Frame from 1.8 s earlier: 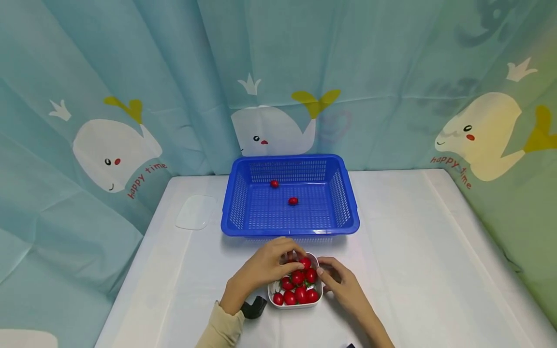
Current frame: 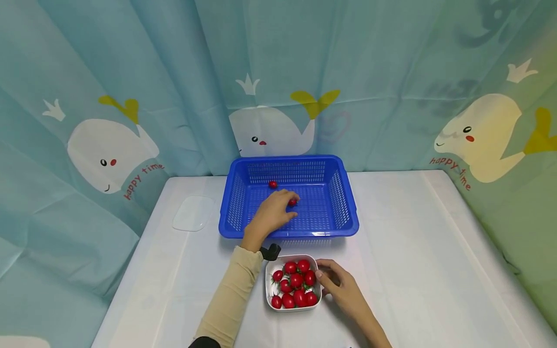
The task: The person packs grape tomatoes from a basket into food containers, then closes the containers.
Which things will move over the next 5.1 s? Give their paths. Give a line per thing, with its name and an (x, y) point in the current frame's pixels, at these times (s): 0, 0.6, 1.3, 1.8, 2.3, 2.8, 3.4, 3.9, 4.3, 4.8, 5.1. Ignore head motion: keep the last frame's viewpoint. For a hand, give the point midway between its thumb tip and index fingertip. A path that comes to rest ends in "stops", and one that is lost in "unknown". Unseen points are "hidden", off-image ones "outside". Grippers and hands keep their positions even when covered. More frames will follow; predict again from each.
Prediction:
red grape tomato: (292, 202) (292, 202) (293, 210) (291, 216) (293, 213) (292, 209) (286, 232) (284, 259) (279, 268) (278, 270) (278, 273)
left hand: (298, 208) (298, 209) (294, 216) (290, 220) (294, 216) (296, 213) (288, 236) (287, 263) (281, 270) stops

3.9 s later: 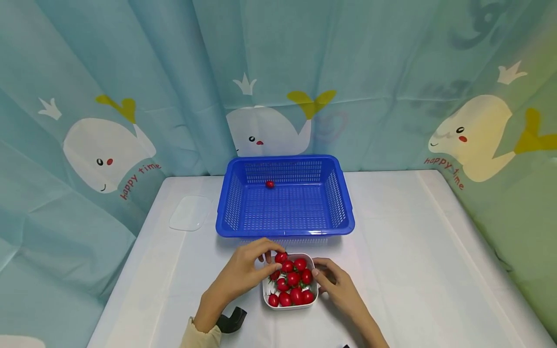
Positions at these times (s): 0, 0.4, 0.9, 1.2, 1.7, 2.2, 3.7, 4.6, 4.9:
red grape tomato: (281, 257) (276, 266) (275, 268) (275, 272) (276, 270) (273, 265) stops
left hand: (283, 261) (278, 269) (277, 271) (278, 272) (279, 265) (278, 261) (273, 183) stops

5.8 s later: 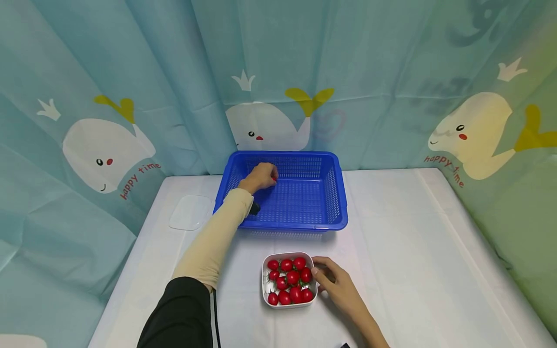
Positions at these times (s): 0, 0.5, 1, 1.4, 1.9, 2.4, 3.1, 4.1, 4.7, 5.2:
red grape tomato: (274, 179) (281, 173) (288, 177) (292, 204) (289, 250) (281, 270) (282, 280) stops
left hand: (276, 181) (285, 175) (293, 179) (296, 207) (293, 253) (285, 274) (280, 285) (254, 256) (204, 232) (198, 226)

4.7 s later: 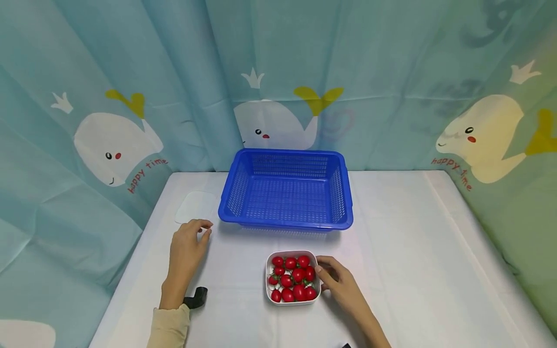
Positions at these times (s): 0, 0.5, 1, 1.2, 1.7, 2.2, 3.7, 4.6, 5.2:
clear plastic lid: (193, 208) (193, 208) (194, 207) (194, 207) (184, 209) (164, 218) (280, 261) (294, 271) (295, 271)
left hand: (209, 228) (204, 222) (199, 225) (197, 225) (180, 218) (146, 225) (245, 254) (269, 251) (270, 252)

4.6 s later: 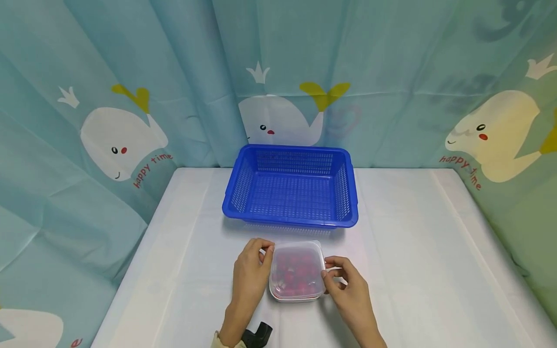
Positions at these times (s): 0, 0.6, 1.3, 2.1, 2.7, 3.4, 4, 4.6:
left hand: (272, 248) (273, 249) (273, 252) (275, 254) (279, 265) (285, 258) (286, 254) (280, 253)
right hand: (323, 268) (322, 270) (321, 271) (320, 264) (313, 258) (310, 255) (308, 254) (312, 251)

